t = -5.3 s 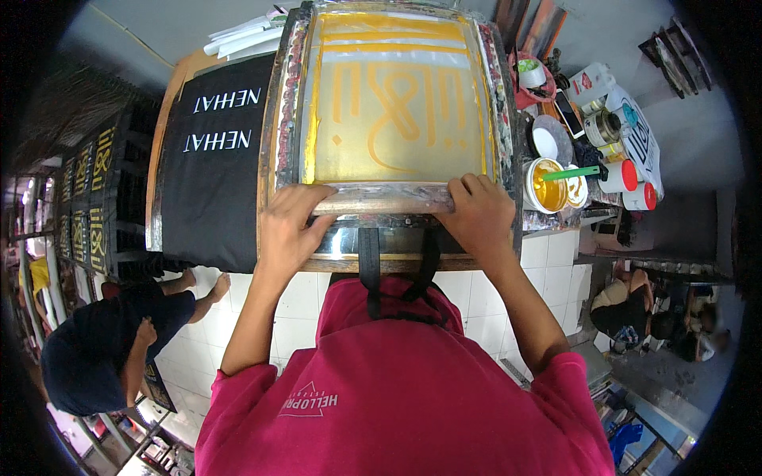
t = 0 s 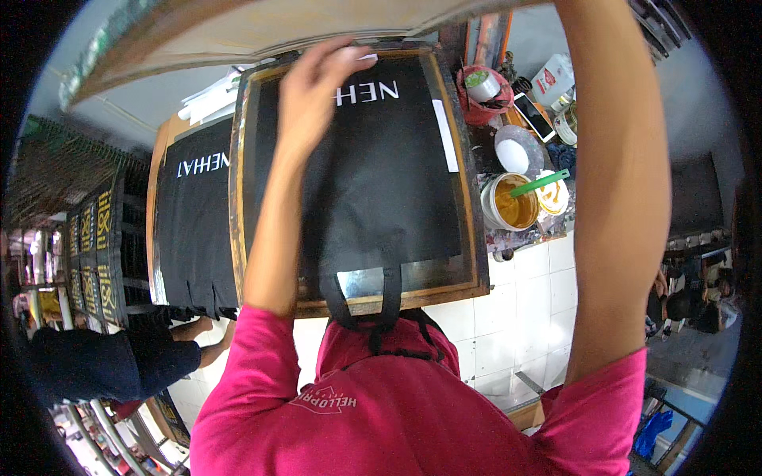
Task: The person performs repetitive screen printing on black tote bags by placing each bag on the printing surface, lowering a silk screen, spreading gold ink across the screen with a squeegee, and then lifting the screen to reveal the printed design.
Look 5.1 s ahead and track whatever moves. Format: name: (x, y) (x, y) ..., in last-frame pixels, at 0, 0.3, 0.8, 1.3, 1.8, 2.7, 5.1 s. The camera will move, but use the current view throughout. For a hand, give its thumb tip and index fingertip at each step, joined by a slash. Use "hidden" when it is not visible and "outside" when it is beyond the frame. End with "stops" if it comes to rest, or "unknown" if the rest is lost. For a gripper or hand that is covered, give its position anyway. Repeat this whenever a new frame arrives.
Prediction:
wooden squeegee: hidden (288, 164) (330, 218) (319, 174) (316, 72) (320, 141) hidden
silk screen frame: (274, 18) (311, 162) (329, 160) (333, 160) (336, 160) (333, 162) hidden
black tote bag: (369, 173) (369, 173) (369, 173) (369, 173) (369, 173) (369, 173) (177, 263)
left hand: (342, 56)/(337, 42) (270, 273)/(282, 280) (307, 282)/(311, 298) (308, 287)/(314, 300) (290, 290)/(307, 288) (282, 160)/(273, 144) (195, 230)/(186, 223)
right hand: outside (384, 175)/(389, 142) (377, 225)/(386, 204) (362, 171)/(366, 158) (347, 75)/(357, 49) (356, 152)/(387, 127) unknown

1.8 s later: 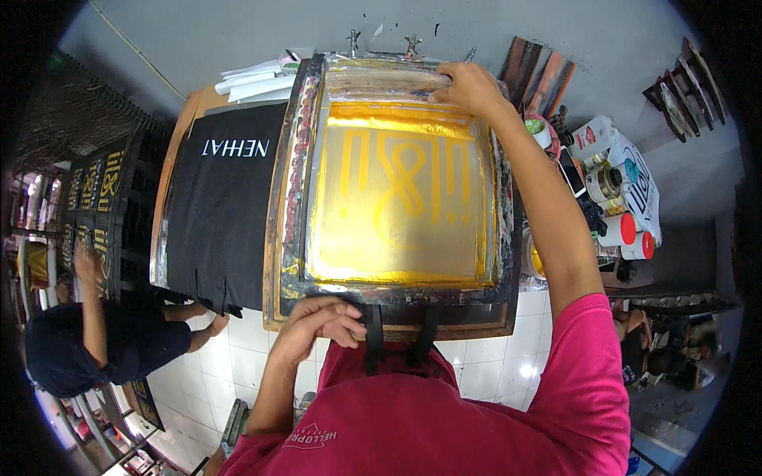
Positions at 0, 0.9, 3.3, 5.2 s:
wooden squeegee: (399, 83) (397, 160) hidden hidden
black tote bag: (402, 196) (402, 196) (202, 246) (41, 286)
black tote bag: (220, 205) (220, 205) (220, 205) (398, 200)
left hand: (338, 306)/(353, 306) (356, 169)/(347, 149) (224, 212)/(214, 202) (483, 158)/(452, 99)
right hand: (431, 97)/(444, 73) (428, 180)/(461, 162) unknown

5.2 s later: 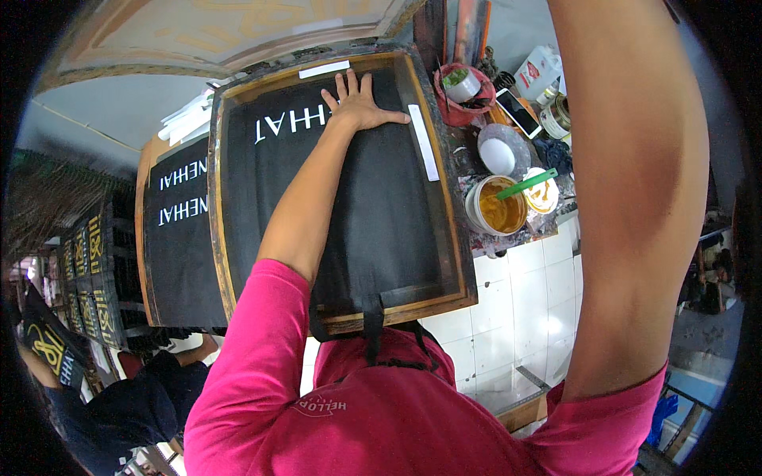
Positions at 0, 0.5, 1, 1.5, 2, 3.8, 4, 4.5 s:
wooden squeegee: hidden hidden hidden (329, 238) (323, 268) (303, 174) (314, 233) (329, 266)
silk screen frame: hidden hidden (227, 50) (316, 179) (313, 172) (310, 182) stops
left hand: (408, 125)/(366, 76) (414, 116)/(370, 70) (330, 78)/(330, 59) (306, 297)/(313, 309) (311, 296)/(315, 307) (261, 196)/(254, 179) (267, 255)/(262, 236) (283, 298)/(231, 266)

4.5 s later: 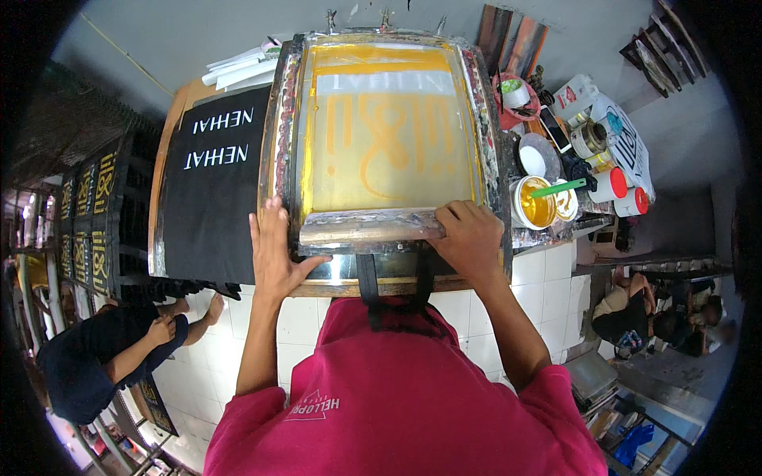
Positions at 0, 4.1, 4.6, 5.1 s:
silk screen frame: (387, 140) hidden hidden outside
black tote bag: (210, 208) (393, 158) (395, 157) (388, 160)
left hand: (324, 256)/(287, 209) (465, 115)/(434, 65) (469, 111)/(433, 61) (406, 24)/(409, 21)

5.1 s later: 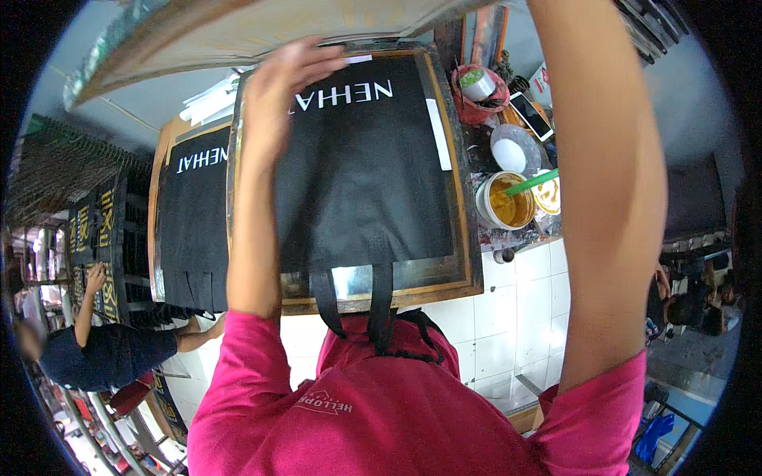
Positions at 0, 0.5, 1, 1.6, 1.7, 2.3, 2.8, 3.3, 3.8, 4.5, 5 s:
wooden squeegee: hidden (306, 163) (315, 96) (308, 61) (302, 68) (318, 154) (348, 97) (342, 81) (363, 148) (323, 151) (325, 178)
silk screen frame: (268, 24) (330, 164) stops
left hand: (294, 49)/(316, 40) (285, 280)/(302, 276) (224, 280)/(237, 278) (225, 269)/(239, 264) (225, 269)/(240, 265) (221, 266)/(239, 263) (219, 265)/(238, 263) (219, 266)/(239, 264) (224, 266)/(241, 262) (221, 264)/(237, 258) (201, 261)/(218, 254)
right hand: outside (358, 185)/(393, 159) (347, 106)/(361, 88) (321, 68)/(334, 49) (311, 75)/(330, 54) (324, 165)/(331, 135) (364, 96)/(362, 80) (331, 91)/(361, 70) (368, 171)/(404, 167) (324, 157)/(359, 155) (351, 196)/(362, 179)

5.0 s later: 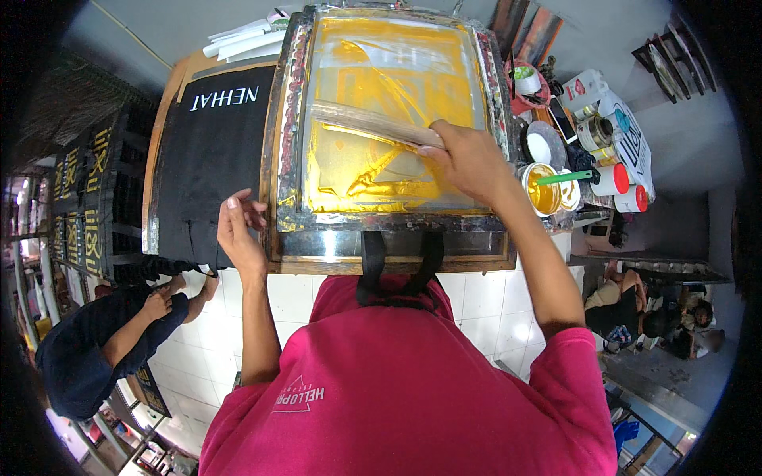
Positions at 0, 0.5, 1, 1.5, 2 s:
wooden squeegee: (399, 131) (397, 211) (392, 79) (379, 22) (386, 63)
left hand: (232, 199)/(250, 194) (236, 191)/(254, 185) (233, 171)/(250, 166) (339, 27)/(329, 8) (348, 70)/(338, 57)
right hand: (425, 155)/(436, 141) (422, 223)/(424, 208) (411, 88)/(417, 74) (415, 40)/(430, 28) (413, 80)/(444, 67)

